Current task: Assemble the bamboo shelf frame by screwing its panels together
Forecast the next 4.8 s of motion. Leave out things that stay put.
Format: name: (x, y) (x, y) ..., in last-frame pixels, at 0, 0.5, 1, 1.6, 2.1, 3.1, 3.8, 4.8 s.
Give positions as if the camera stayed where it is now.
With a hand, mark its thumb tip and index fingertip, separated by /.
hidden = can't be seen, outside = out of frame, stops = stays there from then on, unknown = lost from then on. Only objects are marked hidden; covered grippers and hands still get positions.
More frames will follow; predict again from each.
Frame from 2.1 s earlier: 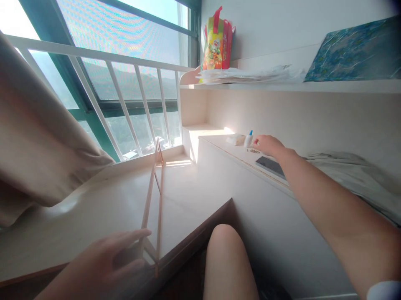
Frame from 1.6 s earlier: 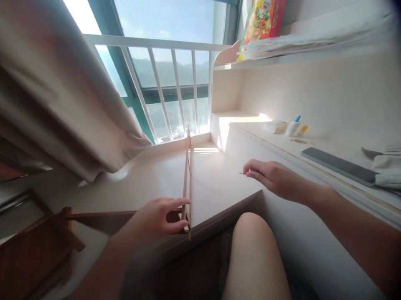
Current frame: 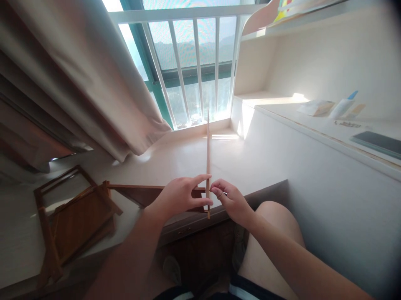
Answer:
right hand: (213, 188)/(212, 193) (211, 189)/(212, 193) (212, 188)/(213, 193) (212, 187)/(216, 194) (216, 186)/(214, 197) (232, 194)/(227, 194) (228, 192)/(223, 190) (227, 187)/(232, 180)

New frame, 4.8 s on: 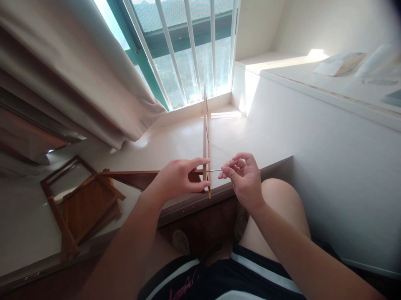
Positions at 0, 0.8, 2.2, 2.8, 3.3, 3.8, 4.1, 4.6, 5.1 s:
right hand: (226, 167)/(231, 159) (226, 169)/(223, 166) (229, 175)/(223, 168) (224, 171)/(227, 177) (229, 168)/(224, 163) (229, 173)/(226, 168) (228, 170)/(227, 173) (224, 168)/(230, 178) (229, 168)/(223, 169)

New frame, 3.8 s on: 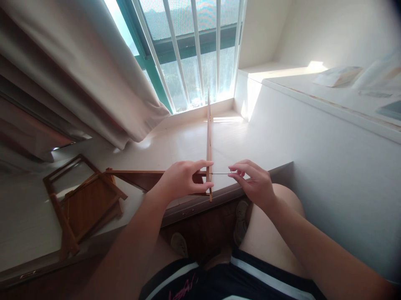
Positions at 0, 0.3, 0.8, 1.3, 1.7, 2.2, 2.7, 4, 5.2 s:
right hand: (232, 175)/(229, 170) (230, 172)/(229, 175) (227, 170)/(233, 180) (232, 170)/(226, 171) (232, 180)/(227, 175) (227, 173)/(232, 179) (228, 167)/(227, 175) (229, 174)/(227, 169) (226, 175)/(227, 171)

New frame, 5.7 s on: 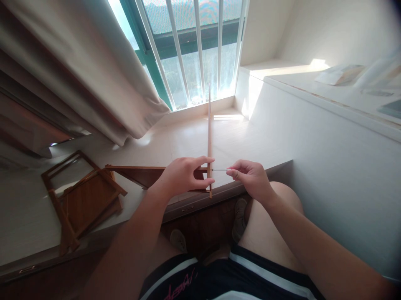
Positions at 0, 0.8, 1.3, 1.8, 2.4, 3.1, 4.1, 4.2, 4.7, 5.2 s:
brown bamboo shelf panel: (156, 177) (156, 176) (156, 176) (156, 176) (159, 178) (169, 171) (160, 176) stops
left hand: (212, 181)/(213, 162) (212, 181)/(214, 162) (212, 180)/(213, 162) (215, 181)/(214, 160) (210, 181)/(200, 165) stops
right hand: (227, 171)/(230, 174) (228, 170)/(231, 178) (228, 169)/(228, 178) (229, 176)/(226, 163) (228, 173)/(222, 161) (230, 178)/(229, 168) (232, 178)/(226, 171) (233, 177)/(226, 171) (229, 174)/(227, 172) (229, 169)/(231, 175)

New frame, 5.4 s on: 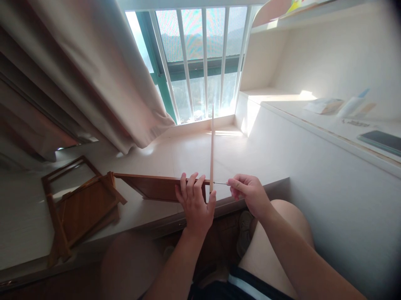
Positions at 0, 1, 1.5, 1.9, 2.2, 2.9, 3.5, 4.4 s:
right hand: (230, 180)/(231, 188) (232, 187)/(230, 181) (231, 185)/(230, 179) (229, 183)/(229, 183) (229, 184)/(230, 185) (227, 181)/(231, 191) (232, 188)/(228, 182) (231, 189)/(227, 186)

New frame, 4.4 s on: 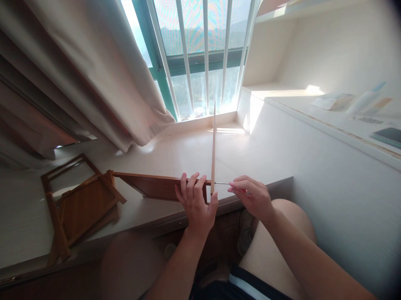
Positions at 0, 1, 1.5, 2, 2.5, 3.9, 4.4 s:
right hand: (234, 190)/(229, 187) (230, 180)/(232, 188) (235, 181)/(233, 176) (234, 187)/(234, 183) (234, 186)/(233, 180) (230, 184)/(236, 192) (230, 183)/(238, 192)

